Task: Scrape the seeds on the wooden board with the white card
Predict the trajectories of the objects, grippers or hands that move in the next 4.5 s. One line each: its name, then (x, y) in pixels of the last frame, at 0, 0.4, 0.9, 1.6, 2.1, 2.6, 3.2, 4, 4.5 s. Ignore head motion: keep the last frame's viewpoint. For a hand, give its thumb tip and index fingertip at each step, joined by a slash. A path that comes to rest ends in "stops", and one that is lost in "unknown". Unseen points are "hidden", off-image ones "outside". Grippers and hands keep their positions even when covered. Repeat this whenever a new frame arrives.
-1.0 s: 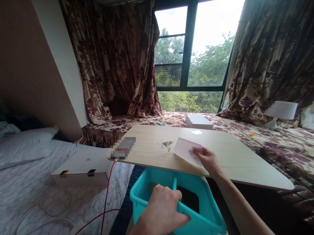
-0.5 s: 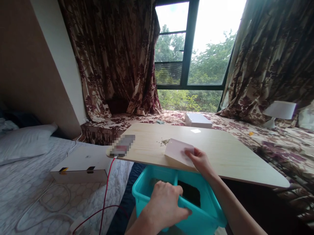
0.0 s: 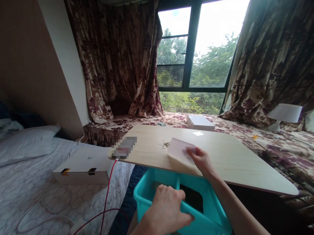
white plastic card: (182, 151) (176, 158) (177, 162) (189, 145) (190, 149) (191, 153) (189, 152) (194, 144) (184, 147)
teal two-compartment plastic bin: (179, 203) (178, 202) (178, 202) (162, 203) (162, 198) (161, 200) (161, 199) (171, 206) (175, 208)
left hand: (190, 216)/(183, 204) (190, 216)/(183, 205) (189, 215)/(183, 204) (172, 212)/(166, 204) (171, 202)/(165, 196) (171, 204)/(165, 198) (169, 203)/(164, 197) (181, 218)/(172, 207) (186, 227)/(175, 216)
right hand: (186, 148)/(186, 148) (182, 155)/(180, 155) (185, 161)/(182, 159) (192, 142)/(192, 142) (193, 148)/(192, 146) (196, 151)/(195, 149) (195, 150)/(193, 148) (199, 144)/(199, 142) (187, 144)/(188, 144)

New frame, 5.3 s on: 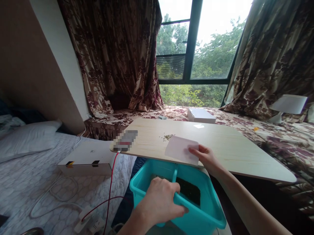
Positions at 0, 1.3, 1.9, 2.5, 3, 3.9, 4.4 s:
white plastic card: (182, 149) (183, 141) (186, 141) (186, 142) (185, 141) (185, 142) (178, 143)
teal two-compartment plastic bin: (175, 194) (171, 192) (168, 191) (167, 191) (166, 191) (165, 189) (158, 187)
left hand: (184, 208)/(175, 200) (177, 202)/(173, 195) (177, 201)/(171, 191) (176, 202)/(171, 192) (175, 201)/(170, 191) (173, 199)/(168, 191) (165, 196)/(160, 190)
right hand: (189, 147)/(187, 145) (187, 138)/(186, 137) (191, 140)/(189, 138) (191, 141)/(190, 140) (190, 140)/(189, 138) (190, 139)/(189, 139) (183, 140)/(182, 140)

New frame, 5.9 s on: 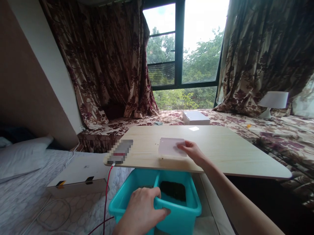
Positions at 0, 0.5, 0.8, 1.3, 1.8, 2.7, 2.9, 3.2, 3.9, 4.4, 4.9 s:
white plastic card: (173, 148) (172, 156) (184, 144) (177, 144) (176, 146) (177, 146) (178, 147) (172, 146) (193, 142) (189, 145) (186, 148)
teal two-compartment plastic bin: (156, 200) (156, 200) (167, 201) (166, 203) (166, 203) (166, 203) (165, 204) (157, 202) (172, 205) (175, 207) (175, 203)
left hand: (162, 208)/(157, 205) (163, 207)/(158, 203) (174, 215)/(167, 209) (172, 219)/(168, 211) (173, 220)/(168, 209) (172, 219)/(168, 208) (172, 218)/(167, 209) (165, 210)/(159, 203) (180, 217)/(171, 209) (184, 228)/(175, 216) (185, 218)/(176, 207)
right hand: (177, 145)/(176, 144) (178, 154)/(176, 152) (188, 142)/(188, 140) (179, 142)/(178, 141) (178, 143)/(178, 142) (180, 144)/(179, 143) (180, 144)/(180, 143) (175, 144)/(175, 143) (197, 140)/(197, 138) (191, 143)/(190, 140) (189, 147)/(188, 146)

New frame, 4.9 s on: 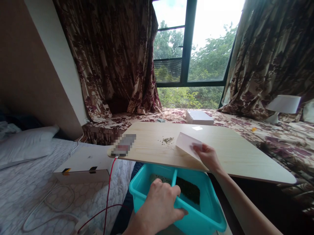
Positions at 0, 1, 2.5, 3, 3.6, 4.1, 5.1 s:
white plastic card: (189, 146) (183, 148) (171, 156) (185, 141) (183, 141) (180, 141) (182, 143)
teal two-compartment plastic bin: (175, 198) (176, 198) (174, 196) (164, 197) (161, 197) stops
left hand: (185, 212)/(176, 202) (187, 209)/(177, 198) (184, 205)/(176, 196) (171, 209)/(165, 200) (168, 206)/(163, 199) stops
right hand: (192, 145)/(191, 144) (187, 147)/(186, 146) (177, 154)/(176, 154) (188, 140)/(188, 140) (186, 140)/(185, 139) (184, 140)/(183, 140) (186, 141)/(186, 140)

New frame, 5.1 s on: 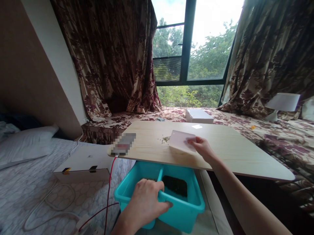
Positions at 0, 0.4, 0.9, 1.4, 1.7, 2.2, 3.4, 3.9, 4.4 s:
white plastic card: (183, 141) (181, 141) (179, 142) (181, 144) (184, 152) (180, 144) (176, 139) (175, 143) (181, 142)
teal two-compartment plastic bin: (160, 194) (160, 194) (159, 193) (158, 192) (158, 192) (160, 193) (159, 193) (160, 193) (153, 190)
left hand: (168, 203)/(163, 195) (168, 203)/(163, 195) (166, 201)/(162, 195) (167, 200)/(162, 194) (166, 199)/(161, 194) (167, 203)/(163, 195) (167, 201)/(163, 193) (167, 201)/(163, 194) (162, 191)/(157, 190)
right hand: (187, 140)/(186, 139) (184, 139)/(184, 139) (183, 141)/(183, 141) (186, 143)/(185, 143) (192, 150)/(189, 150) (184, 143)/(183, 141) (180, 139)/(179, 139) (180, 142)/(179, 142) (187, 142)/(185, 141)

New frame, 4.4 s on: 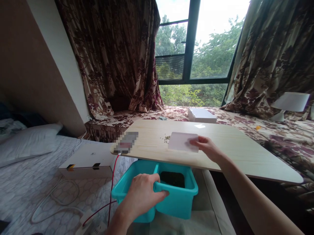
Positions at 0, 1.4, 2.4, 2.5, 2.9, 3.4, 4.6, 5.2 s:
white plastic card: (184, 142) (179, 138) (175, 141) (173, 143) (189, 139) (186, 141) (189, 136) (179, 131)
teal two-compartment plastic bin: (155, 188) (158, 189) (155, 188) (154, 188) (165, 191) (176, 193) (177, 193) (174, 196)
left hand: (164, 190)/(159, 188) (165, 194)/(160, 191) (163, 192)/(158, 189) (162, 191)/(158, 188) (174, 198)/(168, 190) (185, 200)/(178, 190) (185, 202)/(179, 192) (179, 206)/(176, 197)
right hand: (190, 141)/(187, 140) (182, 137)/(182, 138) (181, 140)/(179, 140) (179, 141)/(178, 142) (195, 139)/(193, 138) (188, 138)/(188, 137) (192, 135)/(190, 134) (183, 132)/(181, 131)

